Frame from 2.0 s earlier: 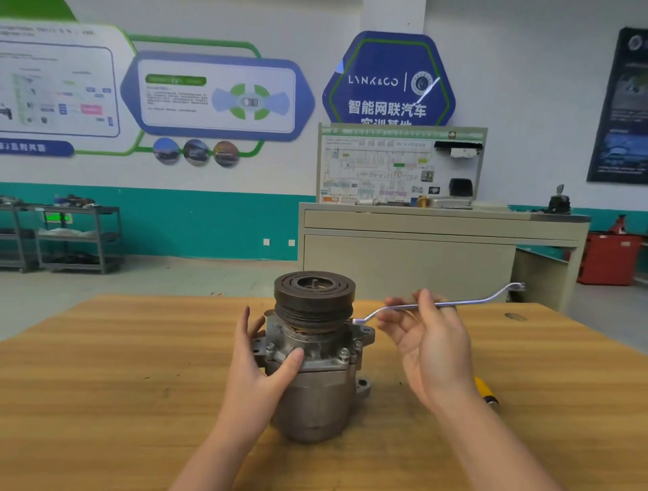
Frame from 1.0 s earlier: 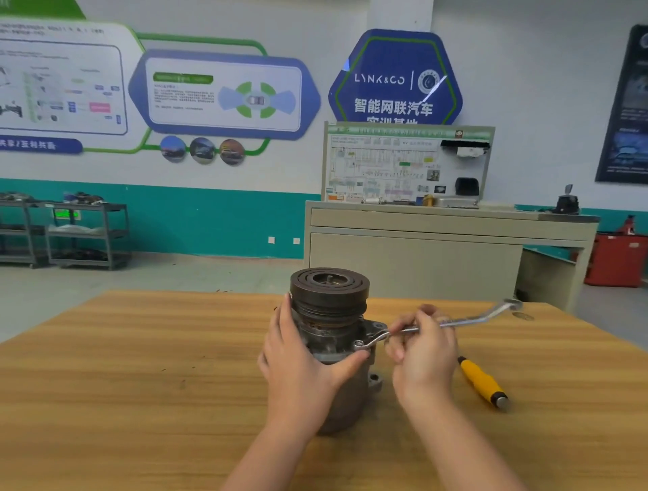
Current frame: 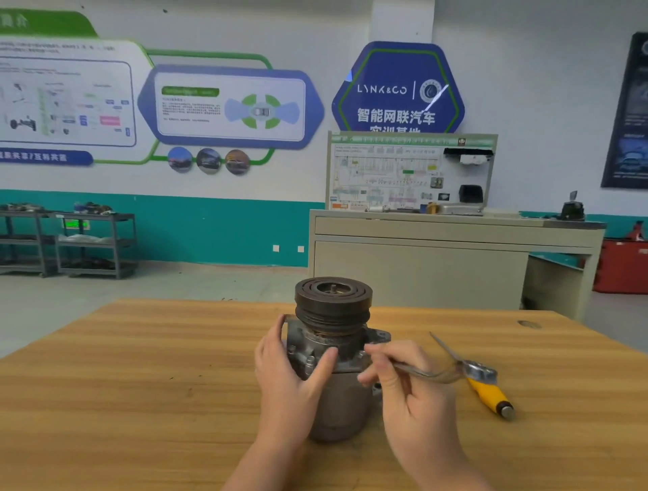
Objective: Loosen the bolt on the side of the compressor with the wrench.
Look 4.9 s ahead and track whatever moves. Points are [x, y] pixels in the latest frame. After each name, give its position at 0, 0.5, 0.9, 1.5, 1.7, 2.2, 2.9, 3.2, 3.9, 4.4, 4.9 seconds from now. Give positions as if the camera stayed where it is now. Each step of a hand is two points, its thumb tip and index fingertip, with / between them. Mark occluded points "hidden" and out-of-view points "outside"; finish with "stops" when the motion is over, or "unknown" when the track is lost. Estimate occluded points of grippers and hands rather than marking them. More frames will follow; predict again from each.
silver offset ring wrench: [417, 373] [416, 374] [420, 391] [454, 339] [453, 340] [452, 362] [448, 338] [398, 410] [448, 315] [367, 371] [429, 339]
left hand: [337, 347]/[281, 310] [326, 348]/[293, 316] [324, 350]/[289, 312] [335, 355]/[290, 313] [330, 358]/[293, 312] [318, 351]/[290, 314] [286, 339]/[285, 318] [325, 359]/[290, 312] [339, 364]/[290, 312] [339, 364]/[288, 311] [333, 366]/[288, 312]
right hand: [384, 350]/[367, 347] [386, 349]/[374, 338] [383, 350]/[373, 346] [435, 320]/[421, 324] [419, 326]/[405, 329] [423, 335]/[425, 332] [414, 322]/[401, 328] [373, 365]/[369, 356] [433, 302]/[423, 306] [352, 356]/[355, 351] [422, 327]/[416, 327]

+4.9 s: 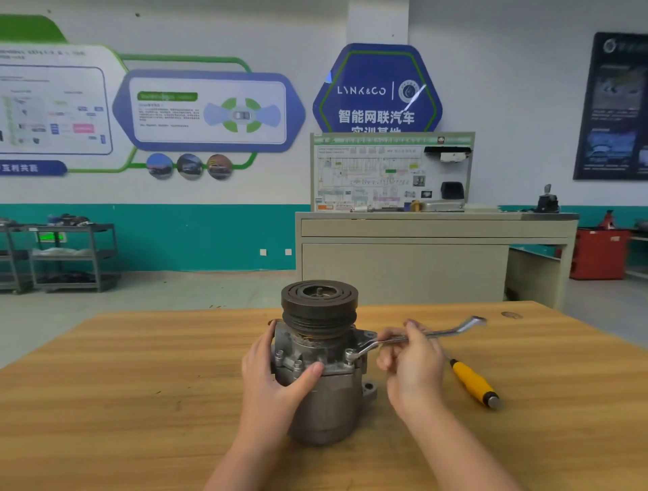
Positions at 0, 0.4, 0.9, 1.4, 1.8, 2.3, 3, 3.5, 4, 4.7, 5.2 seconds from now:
silver offset ring wrench: [415, 336] [440, 314] [380, 346] [413, 366] [399, 333] [439, 323] [376, 384] [433, 346] [442, 334] [451, 369] [444, 318]
small silver hex bolt: [349, 355] [348, 359] [349, 358] [350, 357] [345, 355] [355, 359] [352, 360] [350, 361] [358, 364] stops
left hand: [322, 369]/[276, 318] [323, 371]/[277, 320] [321, 369]/[278, 317] [318, 361]/[276, 320] [314, 361]/[280, 322] [335, 370]/[302, 327] [327, 369]/[302, 330] [329, 375]/[297, 310] [329, 380]/[284, 325] stops
right hand: [408, 325]/[402, 325] [423, 304]/[407, 312] [350, 338]/[346, 344] [382, 338]/[359, 349] [392, 325]/[386, 327] [414, 317]/[406, 322] [359, 361]/[355, 354] [422, 328]/[413, 329] [417, 323]/[404, 326] [422, 341]/[394, 347] [427, 306]/[415, 315]

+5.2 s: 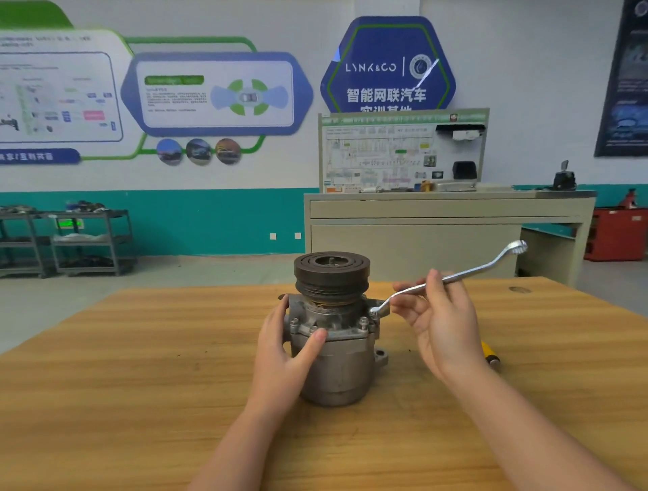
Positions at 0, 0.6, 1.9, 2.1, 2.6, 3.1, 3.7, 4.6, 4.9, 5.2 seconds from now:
silver offset ring wrench: [446, 280] [351, 359] [348, 331] [430, 338] [410, 278] [439, 290] [437, 302] [445, 358] [441, 309] [429, 324]
small silver hex bolt: [363, 324] hidden hidden [365, 322] [364, 323] [365, 323] [363, 321] [367, 324] [367, 319] [347, 323]
left hand: [324, 334]/[290, 293] [325, 334]/[293, 298] [325, 334]/[298, 299] [326, 333]/[295, 297] [326, 332]/[291, 297] [324, 334]/[292, 296] [326, 330]/[291, 296] [356, 337]/[280, 293] [383, 332]/[291, 298] [364, 340]/[290, 276]
right hand: [429, 270]/[417, 278] [347, 334]/[342, 330] [349, 321]/[346, 321] [393, 308]/[381, 309] [397, 272]/[397, 273] [405, 282]/[394, 291] [414, 300]/[417, 291] [415, 326]/[407, 318] [408, 289]/[393, 299] [396, 303]/[378, 305]

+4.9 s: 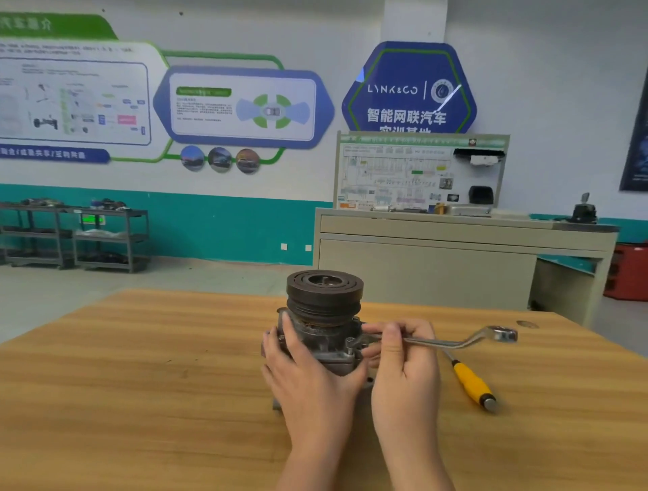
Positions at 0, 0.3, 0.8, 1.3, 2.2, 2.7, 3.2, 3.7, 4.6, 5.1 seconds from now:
silver offset ring wrench: [427, 342] [416, 356] [444, 362] [479, 482] [493, 405] [437, 442] [495, 346] [449, 423] [509, 382] [434, 466]
grey metal compressor with pulley: [323, 350] [319, 348] [325, 363] [335, 398] [331, 391] stops
small silver hex bolt: [350, 345] [333, 347] [347, 363] [381, 403] [370, 408] [372, 413] [369, 391] [369, 388] [367, 401] [369, 404]
left hand: [371, 358]/[281, 315] [350, 366]/[283, 292] [361, 381]/[282, 303] [354, 408]/[268, 334] [320, 399]/[280, 352] [318, 404]/[275, 357] [313, 401]/[276, 354] stops
right hand: [396, 318]/[379, 327] [384, 330]/[366, 331] [408, 337]/[400, 337] [444, 410]/[426, 402] [436, 376]/[408, 379] [391, 400]/[371, 397] [472, 327]/[447, 330] [399, 393]/[379, 378] [464, 358]/[442, 360] [389, 409]/[372, 394]

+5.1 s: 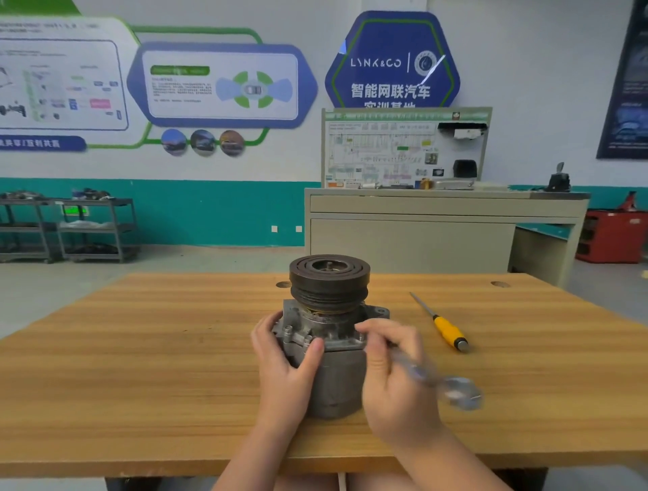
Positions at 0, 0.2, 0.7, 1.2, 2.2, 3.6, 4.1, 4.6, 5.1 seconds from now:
silver offset ring wrench: [408, 364] [447, 315] [451, 308] [461, 343] [479, 306] [448, 287] [412, 344] [401, 300] [465, 307]
left hand: [317, 341]/[283, 311] [318, 341]/[284, 310] [317, 343]/[283, 311] [317, 341]/[284, 311] [376, 331]/[361, 336] [366, 338]/[357, 331] [364, 338]/[355, 335] [367, 337]/[358, 331] [367, 343]/[357, 334]
right hand: [376, 330]/[363, 323] [432, 296]/[422, 297] [425, 292]/[411, 296] [438, 314]/[424, 318] [453, 292]/[438, 292] [433, 273]/[415, 280] [374, 325]/[360, 320] [403, 287]/[389, 291] [432, 297]/[417, 300]

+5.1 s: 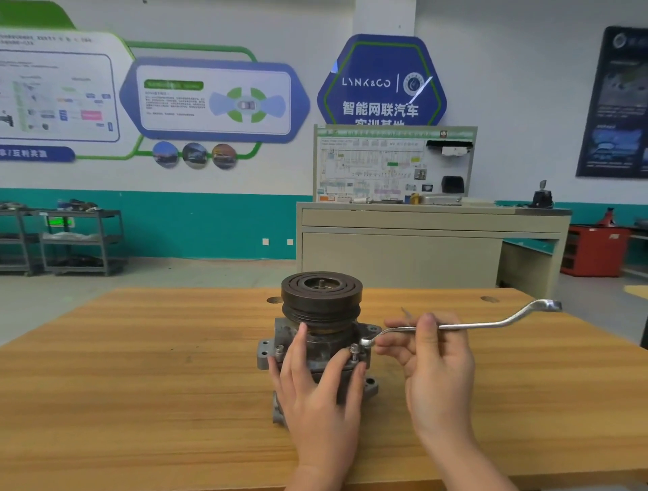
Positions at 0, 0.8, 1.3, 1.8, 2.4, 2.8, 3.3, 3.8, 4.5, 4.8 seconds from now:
silver offset ring wrench: [458, 327] [430, 323] [391, 309] [453, 312] [404, 390] [408, 303] [397, 345] [428, 325] [444, 317] [349, 402]
left hand: [360, 363]/[350, 353] [369, 355]/[361, 359] [365, 351]/[360, 356] [365, 351]/[355, 350] [368, 356]/[359, 338] [366, 358]/[359, 358] [360, 356]/[353, 347] [363, 359]/[357, 357] [359, 356]/[350, 355] [344, 348]/[325, 328]
right hand: [425, 316]/[410, 319] [422, 304]/[408, 303] [386, 287]/[372, 297] [413, 307]/[403, 304] [361, 346]/[354, 337] [398, 294]/[389, 294] [370, 336]/[353, 333] [416, 312]/[405, 315] [415, 306]/[407, 312] [349, 360]/[338, 354]

